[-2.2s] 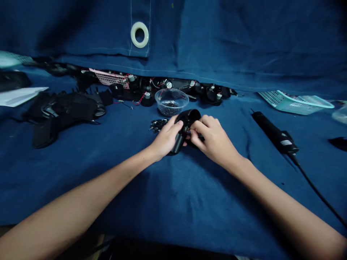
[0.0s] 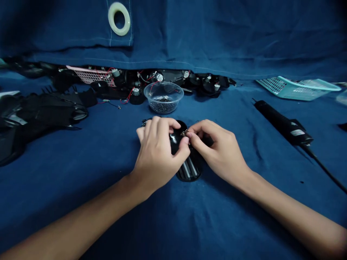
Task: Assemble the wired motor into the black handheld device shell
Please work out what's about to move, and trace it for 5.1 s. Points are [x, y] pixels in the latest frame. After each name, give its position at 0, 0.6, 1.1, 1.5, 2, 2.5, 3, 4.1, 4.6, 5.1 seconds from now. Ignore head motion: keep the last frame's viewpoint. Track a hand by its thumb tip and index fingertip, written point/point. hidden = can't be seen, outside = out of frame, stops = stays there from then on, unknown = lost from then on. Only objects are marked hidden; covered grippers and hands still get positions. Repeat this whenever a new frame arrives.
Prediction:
black cover with wired motor: [207, 139] [207, 139] [207, 139] [207, 139] [228, 149] [232, 131] [224, 137] [226, 134] [227, 142] [225, 141]
left hand: [180, 138]/[176, 127] [182, 132]/[184, 130] [182, 133]/[185, 130] [168, 130]/[171, 119] [171, 130]/[176, 122] [174, 122]/[175, 107] [176, 127]/[182, 112] [177, 130]/[181, 125] [181, 131]/[183, 121] [179, 128]/[189, 110]
right hand: [189, 134]/[188, 138] [189, 135]/[188, 138] [188, 136]/[186, 140] [208, 120]/[204, 116] [202, 131]/[196, 132] [217, 121]/[211, 118] [213, 126]/[205, 123] [216, 122]/[207, 121] [215, 125]/[206, 124] [215, 129]/[204, 129]

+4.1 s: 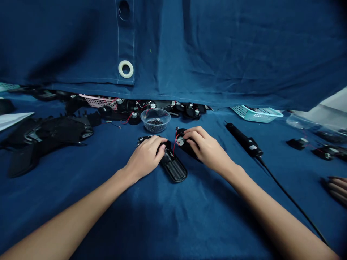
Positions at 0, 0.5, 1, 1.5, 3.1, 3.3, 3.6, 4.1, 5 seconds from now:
black cover with wired motor: [190, 148] [191, 153] [188, 152] [187, 152] [192, 153] [191, 155] stops
left hand: [164, 145]/[167, 142] [167, 146]/[168, 139] [165, 144]/[172, 132] [166, 146]/[173, 136] unknown

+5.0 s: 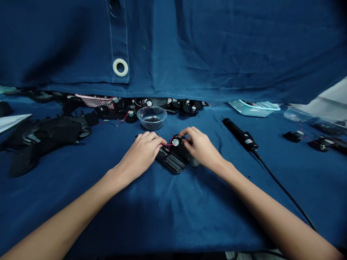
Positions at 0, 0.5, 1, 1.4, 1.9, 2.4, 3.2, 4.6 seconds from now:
black cover with wired motor: [185, 152] [184, 153] [185, 155] [183, 154] [181, 153] [183, 147] [179, 150] [184, 170]
left hand: [162, 145]/[166, 145] [161, 144]/[167, 145] [161, 143]/[167, 143] [161, 140]/[167, 141] [154, 138]/[155, 135] [157, 142]/[161, 140] [163, 144]/[166, 143] [164, 154]/[166, 156]
right hand: [186, 140]/[180, 138] [186, 141]/[181, 137] [183, 140]/[181, 137] [178, 143]/[174, 139] [175, 142]/[175, 144] [176, 143]/[174, 144] [174, 148]/[174, 150] [171, 152]/[168, 152]

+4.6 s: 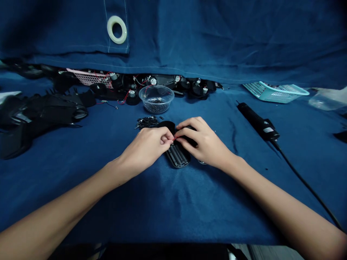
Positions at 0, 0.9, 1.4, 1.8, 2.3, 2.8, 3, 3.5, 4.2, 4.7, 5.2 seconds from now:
black device shell with battery compartment: [173, 147] [174, 147] [172, 146] [172, 145] [171, 146] [167, 150] stops
left hand: [171, 140]/[174, 143] [171, 139]/[174, 138] [162, 121]/[164, 121] [163, 128]/[170, 121] [163, 129]/[169, 120] [163, 128]/[167, 122] [164, 124]/[168, 124] [164, 124]/[171, 124] stops
right hand: [180, 139]/[175, 138] [174, 142]/[175, 142] [172, 144]/[172, 145] [171, 143]/[170, 143] [171, 143]/[171, 144] [166, 146]/[167, 148] stops

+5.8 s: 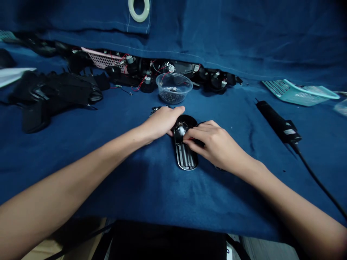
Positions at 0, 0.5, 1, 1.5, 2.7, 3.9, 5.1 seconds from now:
black device shell with battery compartment: [185, 142] [184, 143] [194, 129] [191, 124] [189, 127] [191, 127] [191, 129]
left hand: [186, 109]/[184, 125] [186, 117]/[179, 129] [189, 114]/[194, 120] [191, 114]/[191, 105] [190, 118]/[189, 108] [192, 117]/[192, 107] [194, 122]/[198, 122]
right hand: [186, 141]/[186, 143] [186, 143]/[188, 150] [199, 125]/[197, 128] [199, 125]/[198, 125] [197, 128]/[195, 130] [196, 128]/[199, 134] [202, 117]/[197, 121]

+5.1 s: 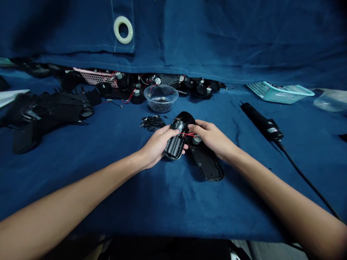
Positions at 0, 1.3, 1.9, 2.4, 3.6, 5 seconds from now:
left hand: [179, 129]/[184, 129] [173, 126]/[180, 114] [173, 127]/[179, 113] [172, 126]/[177, 111] [172, 126]/[180, 113] [172, 126]/[180, 116]
right hand: [187, 124]/[184, 128] [184, 134]/[183, 129] [181, 134]/[181, 138] [182, 134]/[183, 139] [179, 133]/[181, 140] [179, 134]/[179, 134]

